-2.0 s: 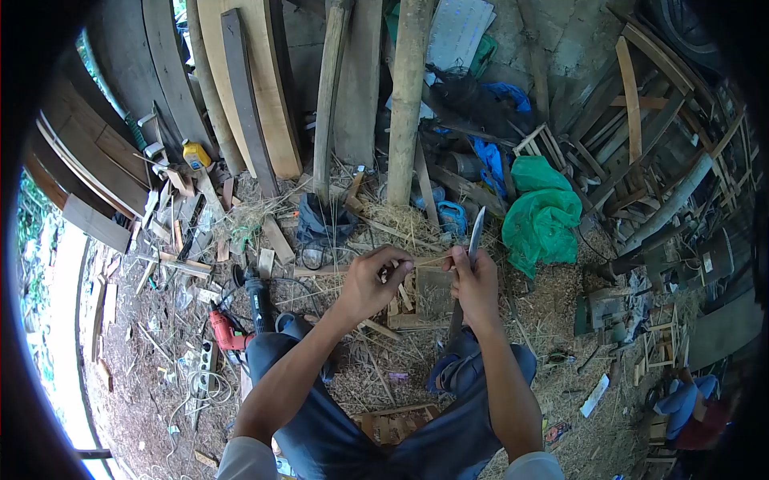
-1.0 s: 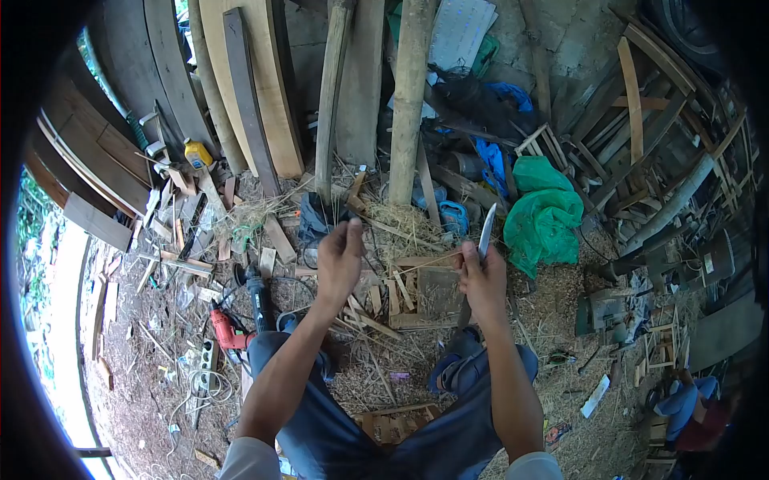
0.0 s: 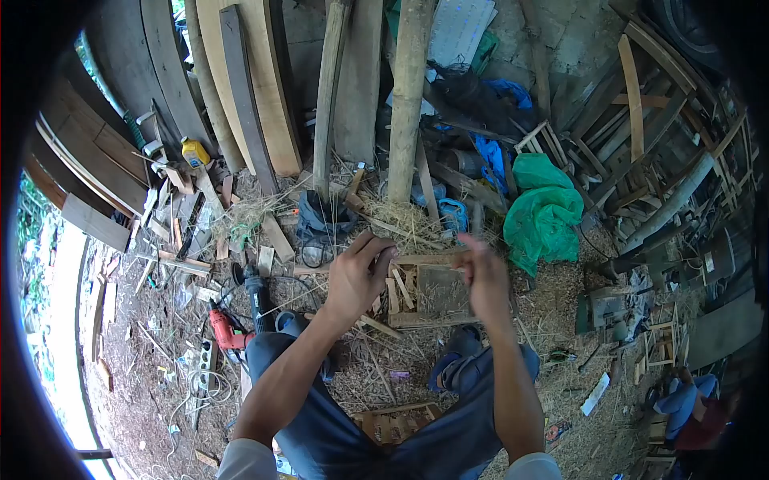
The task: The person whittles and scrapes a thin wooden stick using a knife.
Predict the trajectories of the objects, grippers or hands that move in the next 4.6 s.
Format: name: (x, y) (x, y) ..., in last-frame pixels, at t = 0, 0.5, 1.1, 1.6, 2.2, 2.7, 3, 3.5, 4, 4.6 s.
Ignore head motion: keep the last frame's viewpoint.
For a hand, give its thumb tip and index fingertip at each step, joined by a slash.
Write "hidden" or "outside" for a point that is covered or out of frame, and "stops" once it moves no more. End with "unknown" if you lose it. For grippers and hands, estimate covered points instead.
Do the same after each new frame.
knife with dark handle: (475, 248) (428, 266) (468, 253) (501, 238) (451, 257) (517, 245) (446, 259) (433, 263) (442, 258) (468, 247)
thin wooden stick: (358, 272) (387, 274) (376, 277) (362, 273) (376, 277) (358, 274) (374, 273) (415, 269) (412, 273) (403, 277)
left hand: (392, 252)/(391, 246) (410, 272)/(412, 265) (404, 272)/(408, 265) (385, 272)/(393, 264) (404, 274)/(407, 269) (384, 275)/(389, 267) (398, 265)/(397, 261) (407, 276)/(407, 271) (407, 280)/(405, 275) (397, 283)/(396, 280)
right hand: (485, 242)/(467, 244) (430, 268)/(421, 259) (467, 253)/(458, 252) (505, 237)/(494, 238) (455, 253)/(442, 248) (508, 237)/(495, 246) (454, 258)/(443, 255) (441, 263)/(429, 264) (445, 257)/(433, 262) (469, 248)/(459, 254)

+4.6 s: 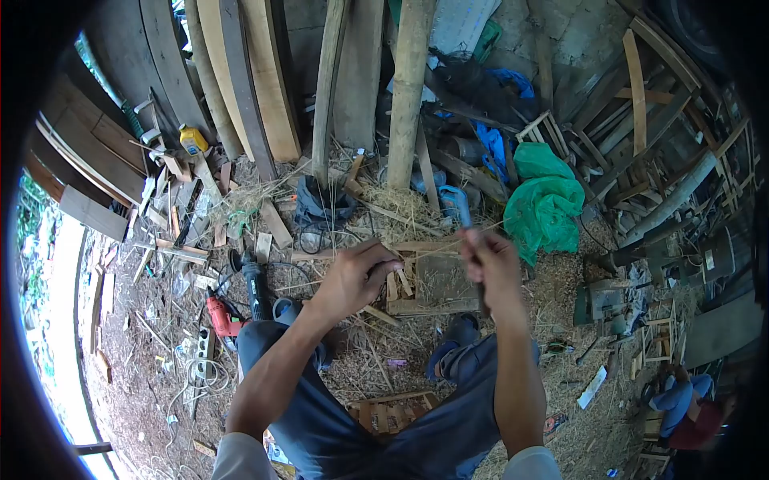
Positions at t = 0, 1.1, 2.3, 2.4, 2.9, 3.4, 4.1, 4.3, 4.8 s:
knife with dark handle: (469, 232) (518, 228) (442, 242) (443, 240) (438, 249) (457, 235) (434, 245) (445, 241) (437, 246)
thin wooden stick: (402, 262) (384, 255) (369, 265) (368, 265) (357, 270) (361, 271) (357, 274) (360, 274) (346, 283)
left hand: (396, 268)/(395, 264) (368, 256)/(367, 252) (402, 262)/(404, 254) (400, 263)/(404, 255) (395, 263)/(395, 255) (399, 269)/(401, 264) (401, 265)/(401, 261) (403, 267)/(403, 262) (390, 262)/(391, 258)
right hand: (470, 233)/(459, 239) (524, 223)/(513, 231) (447, 238)/(431, 236) (448, 238)/(434, 241) (446, 244)/(430, 242) (459, 234)/(446, 240) (439, 243)/(424, 246) (449, 238)/(434, 243) (439, 246)/(430, 235)

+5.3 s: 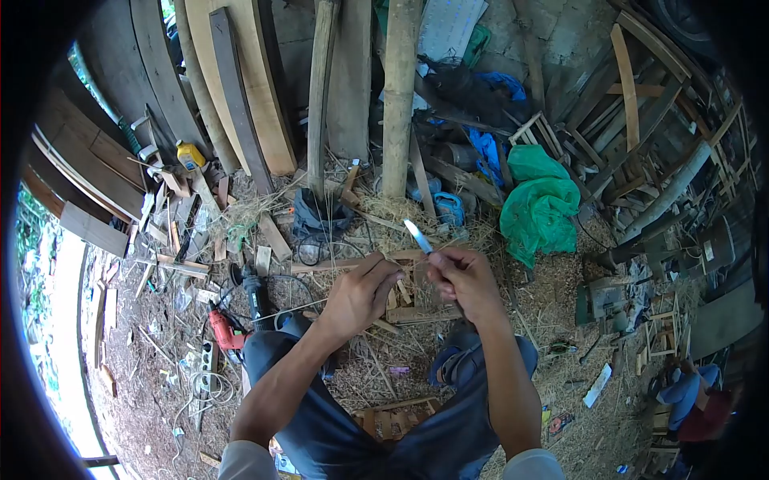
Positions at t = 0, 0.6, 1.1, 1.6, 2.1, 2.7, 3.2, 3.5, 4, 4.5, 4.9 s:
knife with dark handle: (431, 254) (519, 228) (417, 258) (426, 252) (432, 249) (461, 249) (463, 254) (428, 270) (418, 261) (431, 258) (447, 254)
thin wooden stick: (353, 290) (336, 294) (341, 296) (342, 293) (345, 290) (344, 292) (358, 265) (350, 138) (491, 181) (491, 231) (495, 235)
left hand: (394, 277)/(394, 272) (370, 273)/(371, 268) (384, 268)/(383, 266) (388, 279)/(392, 271) (387, 279)/(394, 272) (369, 273)/(373, 267) (392, 263)/(392, 253) (405, 254)/(408, 250) (408, 276)/(411, 273) (399, 285)/(402, 284) (401, 289)/(403, 292)
right hand: (432, 258)/(425, 265) (523, 225)/(515, 224) (421, 260)/(418, 237) (429, 256)/(418, 259) (438, 252)/(433, 259) (444, 247)/(443, 246) (451, 243)/(445, 252) (418, 259)/(410, 268) (423, 263)/(409, 253) (439, 259)/(424, 258) (452, 258)/(446, 259)

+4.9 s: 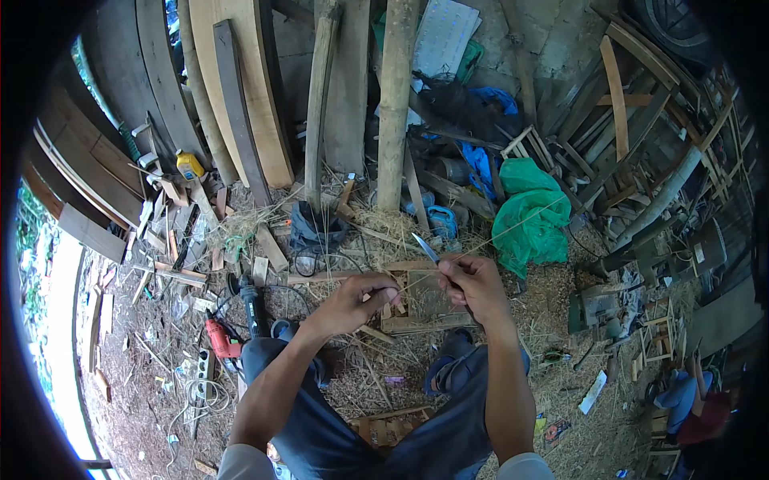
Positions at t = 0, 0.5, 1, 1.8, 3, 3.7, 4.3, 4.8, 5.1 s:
knife with dark handle: (439, 262) (488, 236) (448, 254) (407, 281) (451, 254) (466, 244) (429, 268) (387, 268) (383, 272)
thin wooden stick: (483, 244) (465, 250) (451, 253) (462, 238) (454, 254) (422, 267) (433, 245) (413, 213) (388, 199)
left hand: (395, 294)/(397, 297) (371, 298)/(375, 301) (391, 285)/(391, 280) (390, 296)/(393, 292) (376, 298)/(381, 304) (382, 288)/(381, 284) (385, 278)/(385, 276) (392, 271)/(392, 267) (378, 254)/(372, 261)
right hand: (443, 265)/(438, 267) (493, 235)/(483, 247) (445, 251)/(441, 256) (414, 279)/(406, 284) (452, 256)/(453, 256) (471, 245)/(472, 251) (421, 270)/(412, 267) (397, 278)/(392, 276) (391, 289)/(396, 289)

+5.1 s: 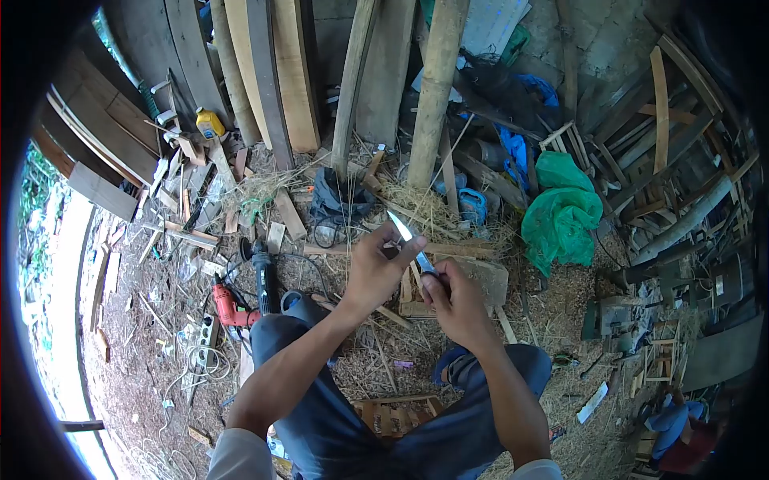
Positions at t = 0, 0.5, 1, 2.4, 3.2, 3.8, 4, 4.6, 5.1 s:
knife with dark handle: (421, 258) (422, 260) (434, 260) (434, 263) (451, 257) (496, 239) (505, 236) (550, 224) (486, 238)
thin wooden stick: (436, 176) (444, 177) (458, 186) (456, 176) (476, 203) (475, 218) (477, 220) (472, 230) (475, 216)
left hand: (419, 238)/(410, 244) (415, 236)/(409, 245) (413, 238)/(421, 241) (424, 244)/(425, 248) (432, 256)/(436, 259) (426, 261)/(426, 265) (425, 261)/(426, 264) (411, 264)/(415, 266) (412, 261)/(415, 268)
right hand: (427, 278)/(432, 279) (427, 279)/(434, 280) (440, 272)/(442, 271) (447, 268)/(425, 281) (455, 265)/(455, 254) (499, 248)/(501, 234) (506, 246)/(509, 233) (547, 234)/(548, 230) (487, 250)/(485, 237)

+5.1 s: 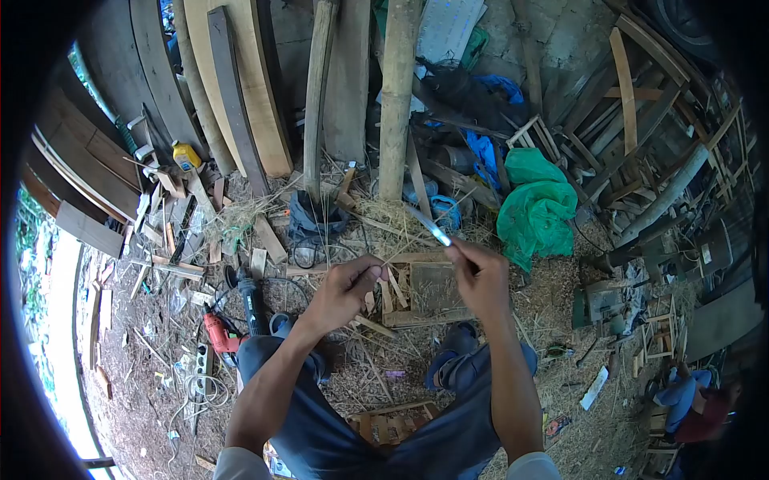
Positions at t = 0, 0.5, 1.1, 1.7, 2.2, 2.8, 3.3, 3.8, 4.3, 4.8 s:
knife with dark handle: (446, 242) (431, 259) (444, 251) (486, 238) (474, 243) (440, 257) (498, 230) (446, 254) (517, 223) (438, 255)
thin wooden stick: (433, 223) (434, 236) (441, 241) (440, 250) (429, 245) (442, 242) (429, 236) (444, 253) stops
left hand: (376, 272)/(381, 279) (378, 277)/(382, 280) (378, 278)/(380, 280) (380, 280)/(384, 279) (368, 275)/(372, 275) (385, 271)/(392, 266) (369, 273)/(375, 269) (382, 280)/(385, 282) (370, 286)/(371, 288) (376, 287)/(379, 286)
right hand: (448, 254)/(445, 242) (435, 269)/(436, 254) (445, 259)/(433, 242) (484, 249)/(469, 240) (481, 247)/(463, 236) (447, 258)/(433, 241) (500, 232)/(490, 221) (451, 256)/(435, 252) (517, 224)/(509, 222) (442, 257)/(424, 252)

